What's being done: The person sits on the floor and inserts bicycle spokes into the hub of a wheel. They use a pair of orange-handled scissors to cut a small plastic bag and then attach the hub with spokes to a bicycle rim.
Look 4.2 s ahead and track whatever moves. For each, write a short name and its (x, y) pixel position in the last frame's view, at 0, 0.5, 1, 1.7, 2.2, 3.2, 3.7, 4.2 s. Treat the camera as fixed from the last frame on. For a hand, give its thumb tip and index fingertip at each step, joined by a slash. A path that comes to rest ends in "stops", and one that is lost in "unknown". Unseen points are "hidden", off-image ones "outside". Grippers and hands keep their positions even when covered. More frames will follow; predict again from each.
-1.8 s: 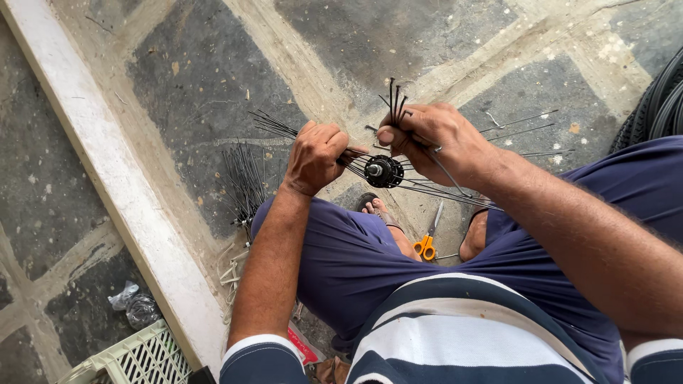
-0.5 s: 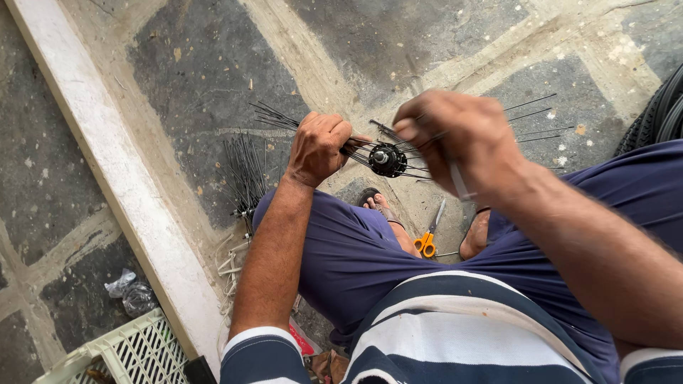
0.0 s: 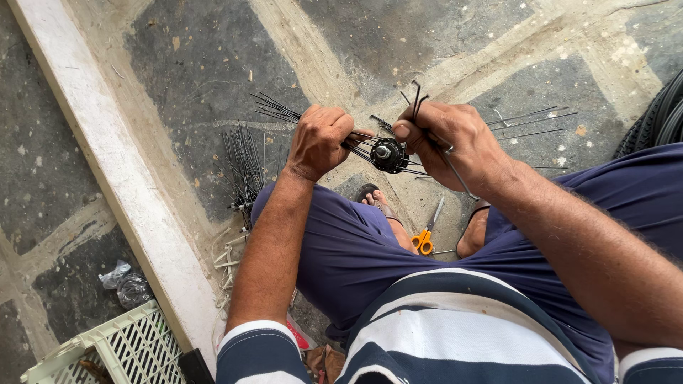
black bicycle hub with spokes: (388, 155) (387, 153) (387, 150) (386, 160) (388, 147) (388, 144) (385, 140) (383, 133)
small bunch of black spokes: (418, 117) (412, 115) (482, 79) (383, 137) (490, 100) (438, 145) (438, 103) hidden
left hand: (370, 131)/(343, 136) (370, 130)/(343, 136) (369, 125)/(340, 135) (354, 126)/(347, 133) (370, 125)/(342, 133) (364, 121)/(341, 130) (363, 120)/(338, 129) (361, 114)/(334, 126)
right hand: (395, 130)/(404, 133) (401, 136)/(406, 129) (451, 86)/(440, 100) (358, 141)/(391, 143) (458, 105)/(438, 105) (386, 154)/(401, 141) (407, 121)/(407, 100) (399, 130)/(408, 102)

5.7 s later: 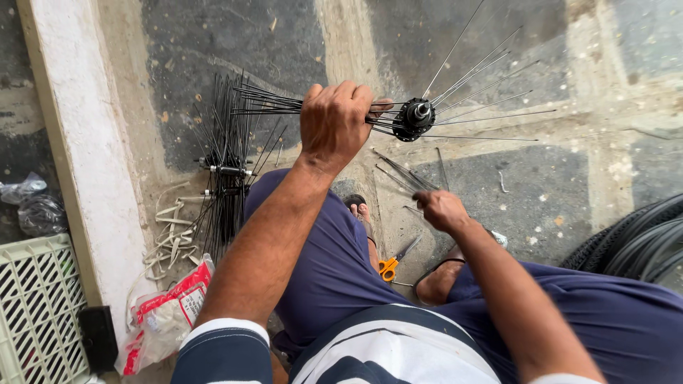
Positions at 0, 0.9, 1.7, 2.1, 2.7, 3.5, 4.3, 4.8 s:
black bicycle hub with spokes: (414, 118) (412, 138) (413, 141) stops
small bunch of black spokes: (411, 181) (533, 182) (450, 133) (526, 134) (497, 141) (505, 135) (490, 138) (504, 180)
left hand: (388, 97)/(360, 110) (364, 108)/(361, 121) (393, 112)/(364, 123) (394, 112)/(364, 120) (399, 116)/(368, 121) (395, 114)/(366, 121) (396, 116)/(370, 121) (391, 111)/(367, 119)
right hand: (424, 199)/(413, 197) (487, 205)/(477, 196) (445, 136)/(446, 136) (499, 147)/(490, 153) (471, 137)/(472, 142) (482, 131)/(480, 133) (468, 139)/(459, 143) (484, 171)/(478, 162)

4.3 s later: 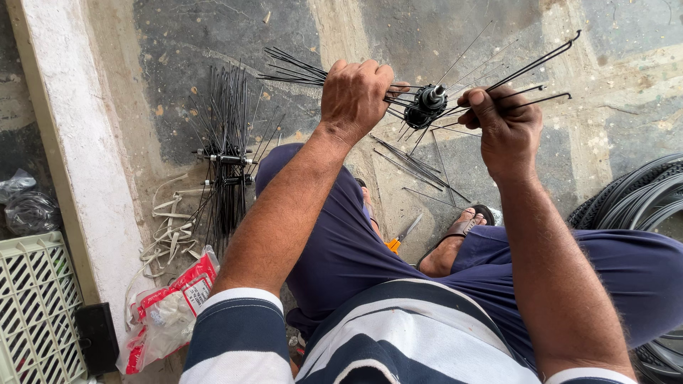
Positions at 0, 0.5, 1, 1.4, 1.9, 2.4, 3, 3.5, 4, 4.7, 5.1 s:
black bicycle hub with spokes: (426, 106) (425, 104) (443, 138) (548, 204) (524, 141) (479, 131) (454, 168) (434, 130) (404, 124) (407, 124) (401, 119)
small bunch of black spokes: (496, 90) (513, 123) outside (630, 151) (540, 203) (666, 177) (606, 159) outside (602, 119) (558, 99) (537, 89)
left hand: (405, 80)/(379, 88) (400, 76)/(376, 87) (447, 110)/(409, 108) (604, 146)/(536, 142) (596, 70)/(541, 64) (439, 165)/(437, 117) (501, 193)/(482, 173) (456, 82)/(433, 102) (409, 66)/(410, 87) (417, 64)/(418, 88) (406, 55)/(408, 82)
right hand: (476, 92)/(467, 99) (495, 116)/(487, 110) outside/(673, 173) (636, 121)/(603, 110) (527, 213)/(458, 195) (616, 153)/(625, 168) (577, 155)/(583, 162) outside (557, 110)/(542, 95) (449, 86)/(448, 35) (485, 89)/(490, 61)

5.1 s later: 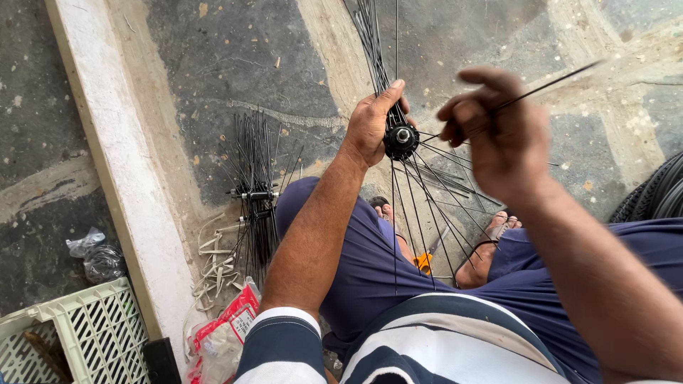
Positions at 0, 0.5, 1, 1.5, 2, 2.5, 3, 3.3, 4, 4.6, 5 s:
black bicycle hub with spokes: (400, 141) (394, 137) (372, 118) (377, 108) (378, 109) (393, 119) stops
bunch of black spokes: (443, 179) (443, 179) (443, 179) (431, 177) (488, 136) (549, 94) (511, 80) (470, 85) (482, 89) (492, 90) (485, 99)
left hand: (394, 83)/(402, 105) (383, 81)/(390, 102) (344, 67)/(359, 90) (349, 59)/(367, 83) (348, 61)/(365, 83) (360, 72)/(377, 90) (366, 74)/(384, 94) stops
right hand: (462, 109)/(462, 83) (444, 145)/(453, 88) (463, 159)/(481, 144) (417, 172)/(419, 171) (491, 118)/(489, 115) (628, 80)/(595, 94) (533, 67)/(513, 78) (469, 69)/(470, 84) (490, 77)/(483, 84) (536, 64)/(518, 65) (516, 84)/(499, 84)

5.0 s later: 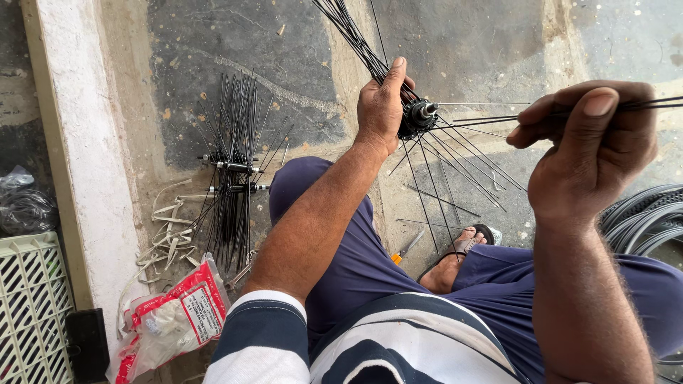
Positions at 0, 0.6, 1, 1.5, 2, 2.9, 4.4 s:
black bicycle hub with spokes: (418, 117) (416, 114) (415, 116) (397, 112) (408, 102) stops
bunch of black spokes: (566, 113) (559, 99) (509, 112) hidden hidden hidden hidden
left hand: (398, 63)/(409, 87) (395, 59)/(407, 84) (393, 60)/(405, 83) (372, 60)/(384, 81) (390, 47)/(394, 72) (389, 51)/(399, 75) (383, 48)/(396, 69)
right hand: (601, 105)/(567, 103) (534, 91)/(510, 97) (486, 105)/(472, 111) (559, 109)/(575, 95) (437, 192)/(445, 171) (428, 207)/(431, 207) (416, 202)/(410, 188)

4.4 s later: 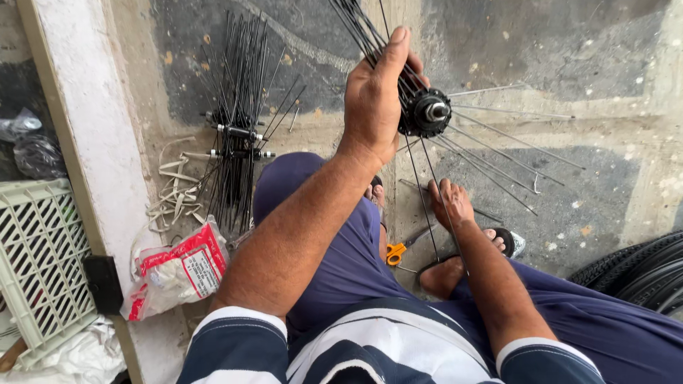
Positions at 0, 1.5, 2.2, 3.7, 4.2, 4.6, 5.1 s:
black bicycle hub with spokes: (426, 113) (429, 114) (433, 129) (431, 131) (428, 146) (434, 159) (440, 164)
few black spokes: (448, 199) (610, 139) (649, 224) hidden hidden hidden hidden
left hand: (397, 40)/(414, 68) (402, 34)/(420, 67) (410, 49)/(424, 79) (407, 49)/(425, 78) (420, 59)/(433, 92) (438, 68)/(449, 110) (456, 80)/(460, 120)
right hand: (433, 195)/(429, 178) (647, 122)/(642, 117) (603, 220)/(619, 200) (462, 205)/(480, 191) (588, 240)/(605, 241) (593, 224)/(598, 230) (548, 214)/(553, 208)

